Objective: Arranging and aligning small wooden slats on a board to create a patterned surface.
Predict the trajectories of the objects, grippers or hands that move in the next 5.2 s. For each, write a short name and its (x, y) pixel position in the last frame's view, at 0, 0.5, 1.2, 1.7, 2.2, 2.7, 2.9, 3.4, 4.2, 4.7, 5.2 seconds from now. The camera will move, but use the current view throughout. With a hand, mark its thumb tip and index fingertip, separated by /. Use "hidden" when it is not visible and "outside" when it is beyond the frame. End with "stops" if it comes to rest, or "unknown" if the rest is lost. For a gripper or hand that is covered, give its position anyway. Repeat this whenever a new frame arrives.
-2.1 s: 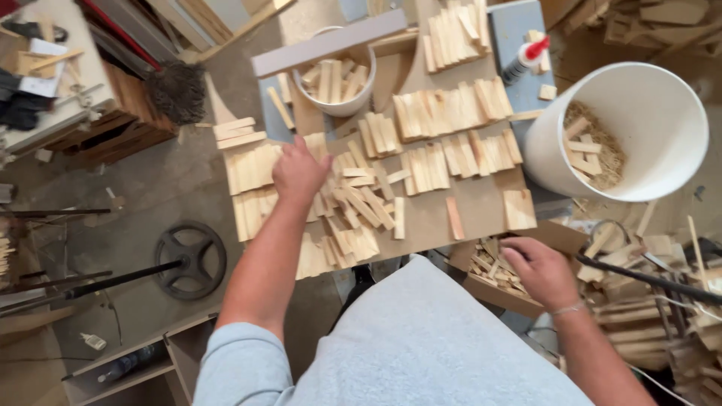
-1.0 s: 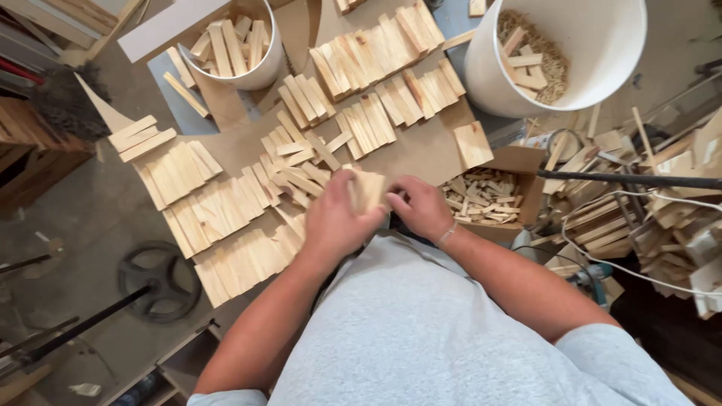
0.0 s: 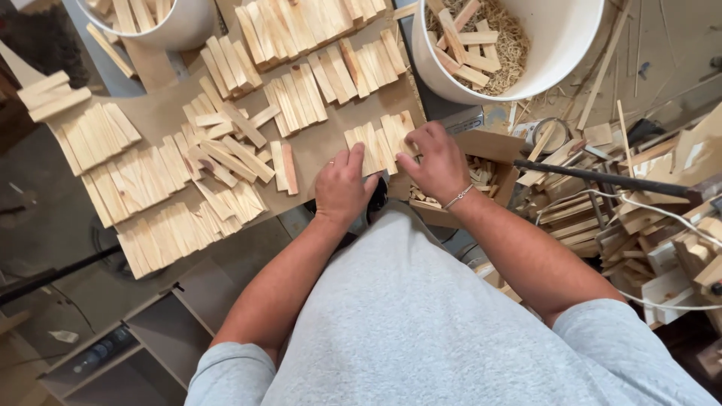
pale wooden slat: hidden hidden (356, 158) (356, 158) (356, 158) (356, 158) (356, 158) (356, 158) (346, 153) (336, 150) outside
left hand: (379, 179)/(361, 145) (375, 185)/(367, 147) (366, 189)/(348, 153) (395, 172)/(385, 136) (388, 183)/(362, 141) (372, 181)/(360, 162) (373, 180)/(360, 164) (374, 181)/(359, 162) (347, 182)/(345, 167) (337, 174)/(330, 170) (125, 0)/(125, 2)
right hand: (399, 156)/(409, 144) (397, 182)/(384, 141) (419, 163)/(422, 124) (403, 167)/(387, 140) (406, 169)/(408, 123) (418, 160)/(418, 131) (416, 160)/(418, 131) (418, 162)/(419, 131) (421, 163)/(428, 140) (360, 189)/(385, 137) (354, 182)/(373, 147)

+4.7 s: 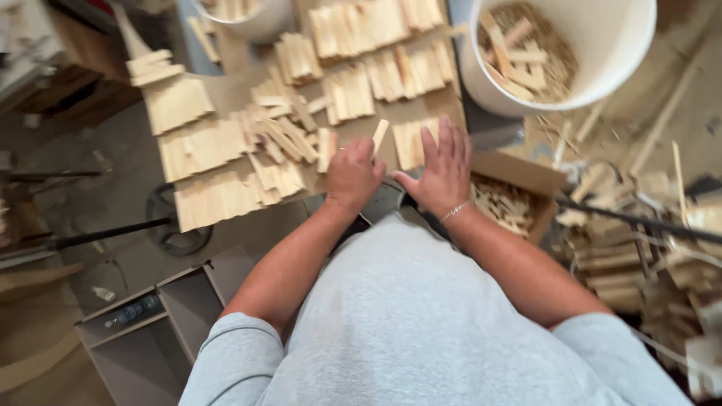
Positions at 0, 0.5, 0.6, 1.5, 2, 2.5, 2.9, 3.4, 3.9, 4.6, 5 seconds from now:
bunch of pale wooden slats: (412, 143) (412, 143) (412, 143) (412, 143) (395, 149) (379, 135) (262, 19) hidden hidden hidden hidden
long gray strip of board: hidden outside outside outside outside outside outside (204, 55) outside outside outside
pale wooden slat: (378, 138) outside outside hidden hidden hidden hidden hidden hidden hidden hidden
left hand: (375, 160)/(369, 155) outside outside (178, 97)/(177, 95) (131, 7)/(126, 8) outside outside (147, 82)/(141, 50) (186, 31)/(180, 11) (157, 175)/(163, 172) (156, 170)/(161, 165)
right hand: (394, 178)/(424, 130) (389, 170)/(412, 140) (388, 169)/(413, 141) (378, 164)/(407, 147) (367, 168)/(395, 148) (345, 152)/(374, 138) (218, 45)/(253, 22) (221, 62)/outside (308, 19)/(349, 12) outside outside

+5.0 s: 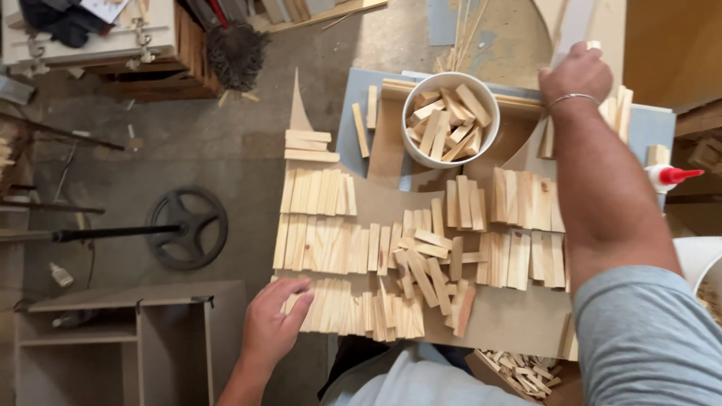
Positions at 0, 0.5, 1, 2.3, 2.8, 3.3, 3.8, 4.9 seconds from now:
long gray strip of board: (575, 23) hidden hidden (564, 82) stops
pale wooden slat: hidden (584, 348) (567, 348) (620, 362) (622, 365) (608, 373) hidden (468, 348)
left hand: (308, 296)/(310, 285) (327, 260)/(328, 251) (343, 221)/(344, 213) (611, 378)/(598, 368) (612, 380)/(612, 360) (608, 381)/(617, 370) (620, 386)/(625, 378) (347, 315)/(341, 320)
right hand: (540, 67)/(578, 55) (639, 254)/(634, 251) (564, 357)/(571, 353) (610, 375)/(619, 365) (631, 382)/(633, 362) (609, 380)/(617, 365) (602, 376)/(606, 364) (439, 338)/(445, 329)

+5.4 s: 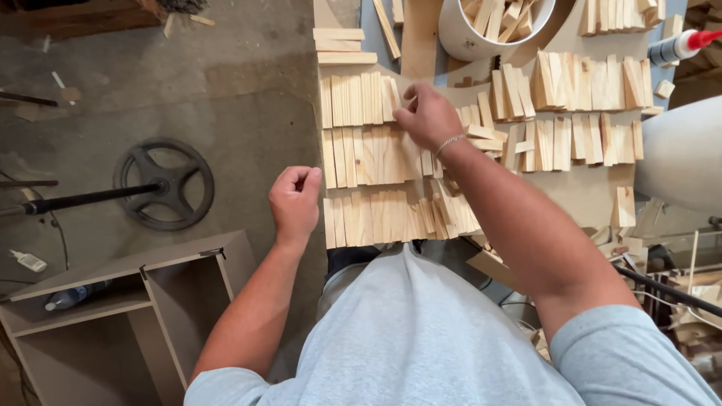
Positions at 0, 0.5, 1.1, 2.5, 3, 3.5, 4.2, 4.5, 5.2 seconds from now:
long pale wooden slat: hidden hidden hidden (493, 174) (493, 174) (493, 174) (493, 174) (518, 194) (556, 205)
left hand: (316, 171)/(317, 177) (323, 165)/(318, 158) (326, 164)/(323, 152) (328, 202)/(313, 188) (416, 275)/(407, 260) (476, 263)/(477, 249) (493, 172)/(498, 157) (516, 186)/(527, 151) (523, 165)/(523, 160)
right hand: (395, 116)/(405, 102) (408, 107)/(415, 105) (400, 193)/(397, 183) (482, 257)/(478, 246) (538, 337)/(534, 325) (561, 354)/(558, 344) (505, 200)/(515, 194) (543, 211)/(538, 205) (556, 223)/(571, 220)

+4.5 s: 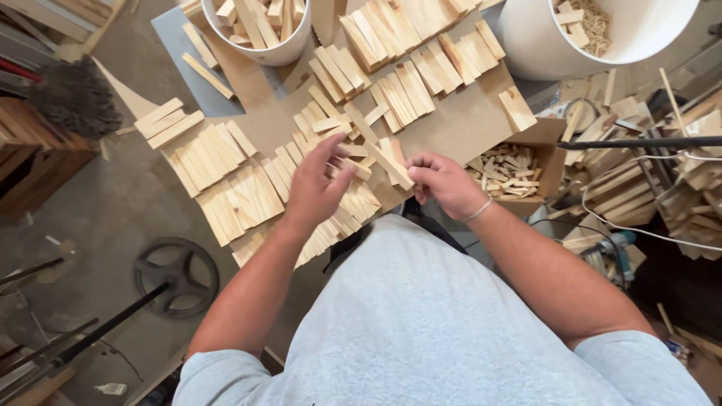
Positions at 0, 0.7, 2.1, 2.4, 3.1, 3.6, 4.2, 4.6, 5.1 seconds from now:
long pale wooden slat: (389, 165) (443, 149) stops
long pale wooden slat: (354, 168) (354, 168) (463, 136) (452, 140) (442, 144) stops
wooden slat with dark knot: hidden hidden (353, 164) (406, 155) (416, 159) (410, 159) (488, 124) (489, 124) (482, 120)
left hand: (354, 171)/(344, 136) (355, 146)/(355, 140) (326, 178)/(330, 162) (382, 177)/(382, 161) (393, 171)/(399, 168) (404, 192)/(394, 175) (411, 197)/(408, 189) (411, 189)/(408, 185) (405, 178)/(404, 177)
right hand: (409, 172)/(405, 168) (449, 167)/(460, 158) (474, 157)/(479, 149) (469, 160)/(468, 150) (463, 170)/(453, 156) (447, 177)/(444, 165) (475, 147)/(492, 134) (485, 150)/(505, 136) (506, 147)/(513, 146)

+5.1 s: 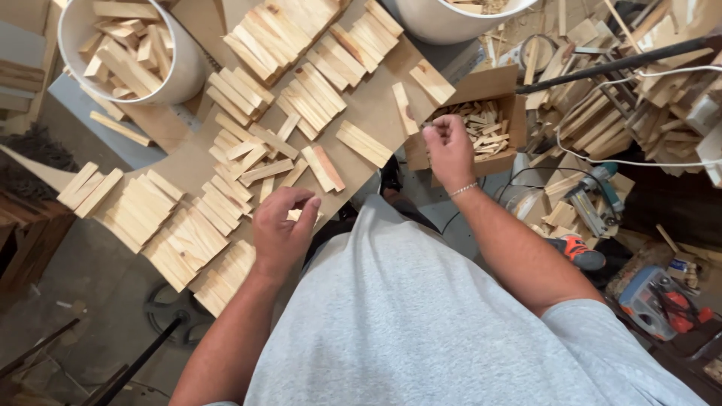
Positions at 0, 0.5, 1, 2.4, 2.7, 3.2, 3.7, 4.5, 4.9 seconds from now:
pale wooden slat: (273, 141) (273, 141) (265, 130) (403, 106) stops
pale wooden slat: hidden hidden hidden (312, 158) (312, 161) (338, 178) (370, 177) (384, 122) (371, 118)
pale wooden slat: hidden hidden hidden (304, 177) (306, 180) (322, 191) (344, 181) (344, 171) (341, 187)
left hand: (317, 197)/(314, 196) (258, 169)/(234, 145) (264, 163)/(249, 138) (315, 184)/(305, 155) (318, 187)/(306, 159) (318, 178)/(337, 169) (361, 193)/(349, 177) (352, 174)/(352, 167) (336, 173)/(354, 196)
right hand: (431, 129)/(439, 125) (376, 135)/(376, 123) (270, 152)/(280, 140) (424, 125)/(426, 110) (402, 132)/(413, 106) (364, 169)/(365, 141) (376, 189)/(372, 162) (391, 138)/(399, 128) (378, 142)/(379, 138)

